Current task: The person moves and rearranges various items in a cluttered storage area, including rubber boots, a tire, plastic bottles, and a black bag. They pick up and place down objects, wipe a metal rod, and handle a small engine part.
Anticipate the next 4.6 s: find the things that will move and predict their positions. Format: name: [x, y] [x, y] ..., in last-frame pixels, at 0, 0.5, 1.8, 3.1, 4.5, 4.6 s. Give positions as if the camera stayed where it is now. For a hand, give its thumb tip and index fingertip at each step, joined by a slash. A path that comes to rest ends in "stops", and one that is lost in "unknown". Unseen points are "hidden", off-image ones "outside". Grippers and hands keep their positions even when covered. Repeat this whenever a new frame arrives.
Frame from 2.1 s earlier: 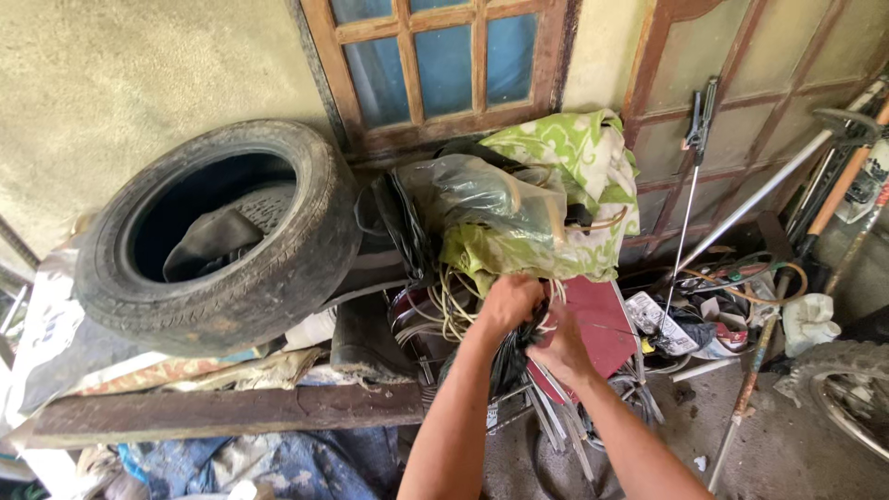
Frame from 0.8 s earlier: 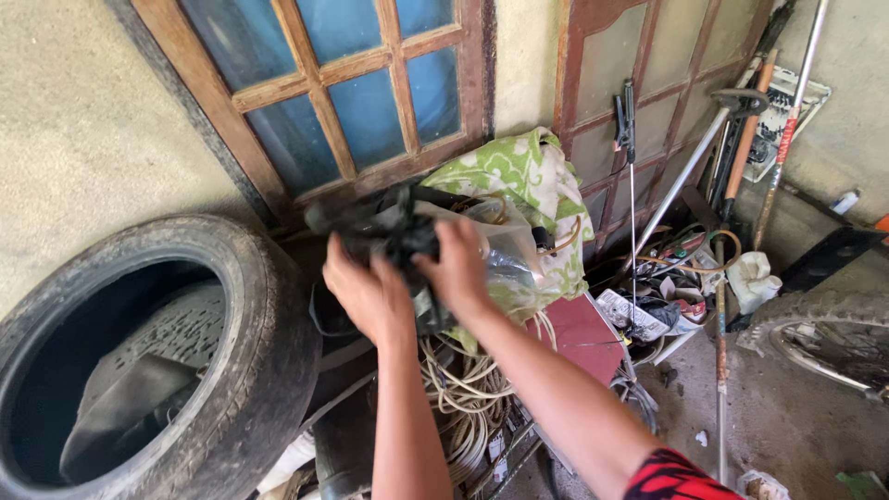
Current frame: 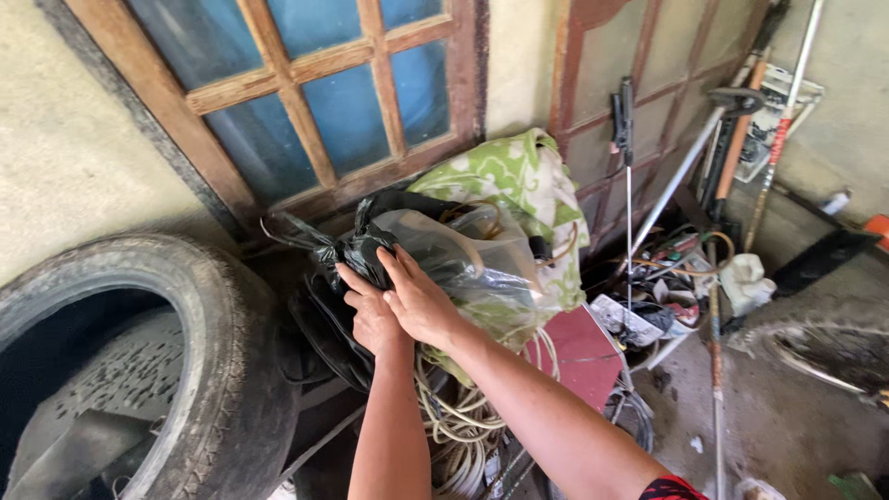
black plastic bag: [354, 264] [318, 279] [306, 298] stops
left hand: [389, 282]/[334, 267] [346, 276]/[307, 276] [561, 319]/[516, 289] [767, 495]/[761, 445] [689, 453]/[682, 423] [690, 451]/[683, 421]
right hand: [389, 294]/[383, 247] [351, 315]/[334, 279] [605, 372]/[619, 336] [763, 499]/[795, 486] [702, 475]/[714, 441] [706, 475]/[717, 441]

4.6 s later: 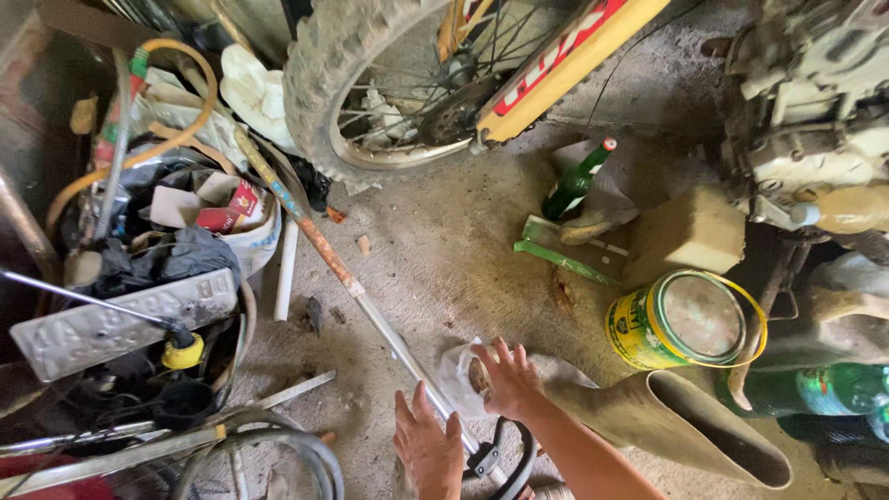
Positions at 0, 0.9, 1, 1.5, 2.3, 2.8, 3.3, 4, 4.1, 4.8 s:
clear plastic bag with brown contents: [468, 378] [507, 458] outside outside outside outside outside outside outside hidden
left hand: [454, 419]/[416, 384] [491, 466]/[461, 448] outside/[480, 477] outside outside outside outside outside outside outside
right hand: [495, 413]/[473, 347] outside/[511, 416] outside/[517, 485] outside outside outside outside outside outside outside

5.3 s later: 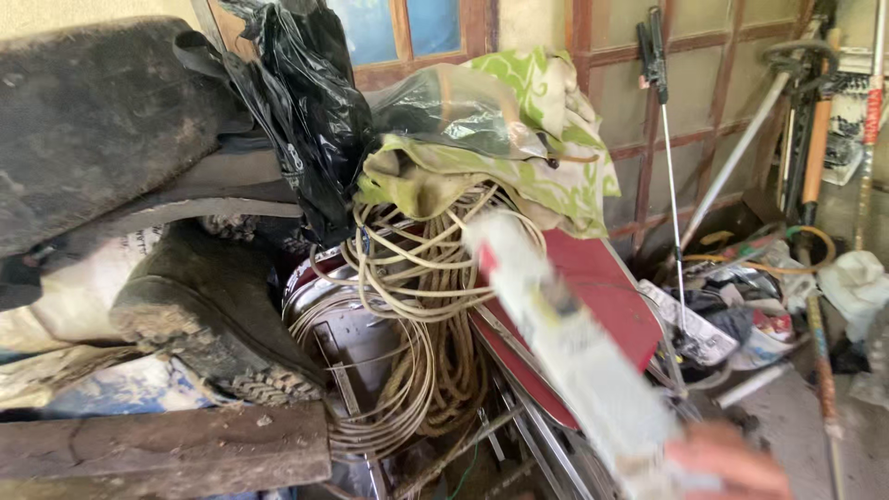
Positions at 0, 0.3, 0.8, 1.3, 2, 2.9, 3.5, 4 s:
long white printed box: [581, 358] [485, 43] hidden hidden hidden hidden hidden hidden
grass trimmer with metal shaft and loop handle: [813, 489] [813, 489] [813, 489] [813, 489] outside outside outside outside
left hand: [509, 456]/[502, 455] [514, 457]/[505, 448] [628, 449]/[616, 422] outside outside outside outside outside
right hand: [556, 429]/[567, 364] [502, 169]/[541, 63] [648, 482]/[663, 431] outside outside outside outside outside

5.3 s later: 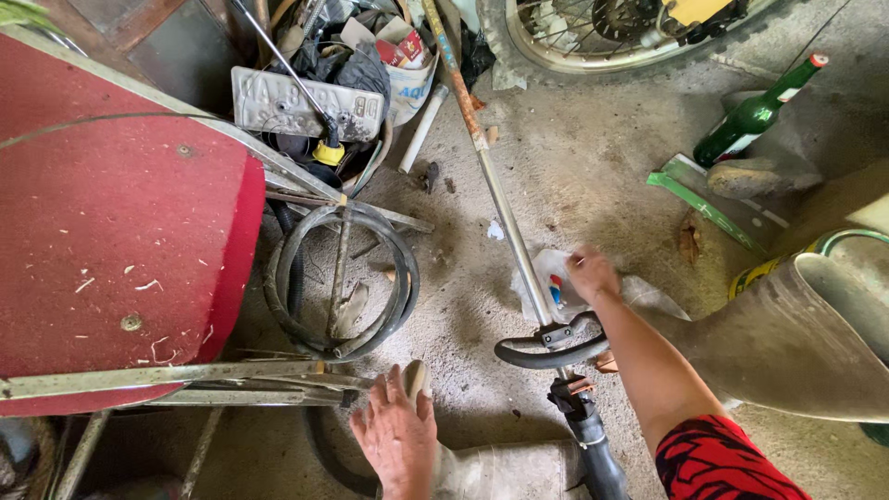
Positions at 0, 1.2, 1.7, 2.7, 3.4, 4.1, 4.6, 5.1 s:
beige rubber boot: [486, 472] [447, 478] [447, 478] outside [512, 488] outside outside outside
translucent white plastic bag: [546, 283] [577, 265] [560, 377] [560, 423] [565, 416] [576, 359] [605, 356] [633, 376]
left hand: [419, 393]/[390, 368] [583, 326]/[574, 269] [526, 376]/[527, 366] [529, 387]/[517, 364] [538, 385]/[527, 363] [534, 323]/[513, 292] [555, 297]/[535, 272] [587, 333]/[573, 309]
right hand: [569, 263]/[582, 262] [590, 309]/[583, 299] [830, 350]/[882, 305] outside outside outside outside [810, 473]/[827, 429]

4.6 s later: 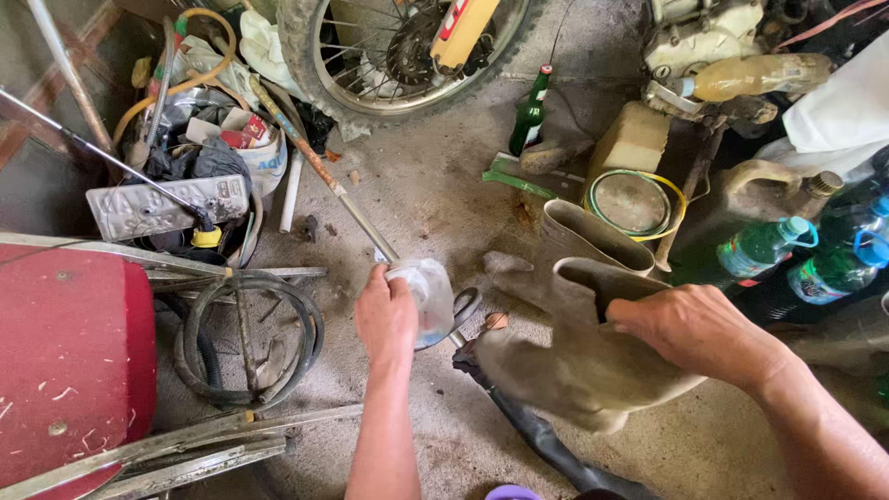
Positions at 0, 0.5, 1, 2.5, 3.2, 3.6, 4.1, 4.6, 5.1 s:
beige rubber boot: [590, 354] [537, 319] [513, 326] outside outside outside outside outside hidden
beige rubber boot: [581, 247] [581, 247] [581, 247] [494, 331] outside outside outside hidden hidden
translucent white plastic bag: [424, 299] [453, 305] [466, 314] outside outside outside hidden hidden hidden
left hand: [394, 276]/[385, 264] [429, 289]/[423, 278] [445, 308]/[437, 296] outside outside outside unknown
right hand: [622, 322]/[618, 318] [563, 320]/[559, 293] [556, 320]/[578, 250] [587, 428]/[562, 401] outside outside outside unknown

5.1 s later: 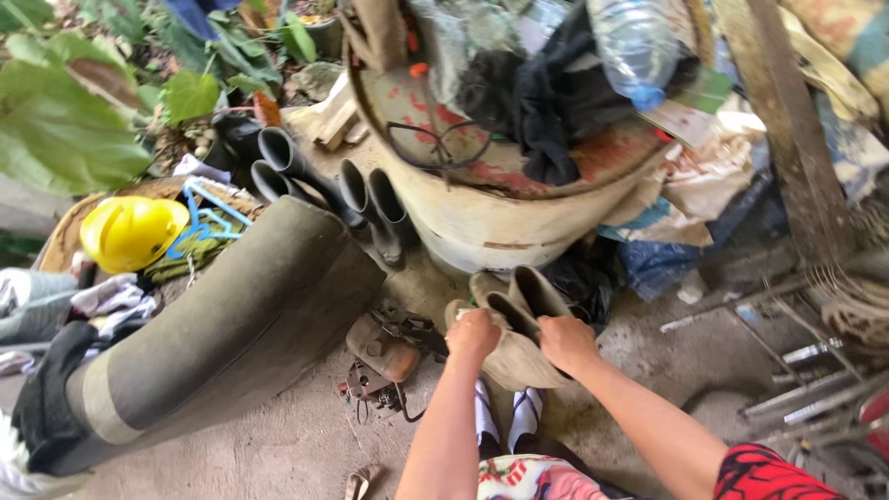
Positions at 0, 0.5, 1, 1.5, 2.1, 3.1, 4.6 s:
beige rubber boot: [517, 350] [421, 314] [387, 305] [378, 307] [392, 299] [424, 315] [307, 150]
beige rubber boot: [539, 299] [438, 270] [396, 269] [394, 281] [402, 273] [416, 268] [285, 81]
translucent white plastic bag: [486, 322] [374, 312] [342, 310] [356, 301] [353, 295] [355, 289] [258, 194]
left hand: [489, 325]/[488, 321] [359, 299]/[363, 301] [321, 297]/[328, 306] [355, 297]/[359, 308] [351, 294]/[353, 303] [334, 281]/[343, 289] [227, 191]/[239, 199]
right hand: [541, 334]/[545, 329] [446, 298]/[452, 299] [415, 295]/[414, 297] [409, 314]/[406, 310] [415, 298]/[414, 295] [440, 291]/[439, 291] [313, 100]/[308, 104]

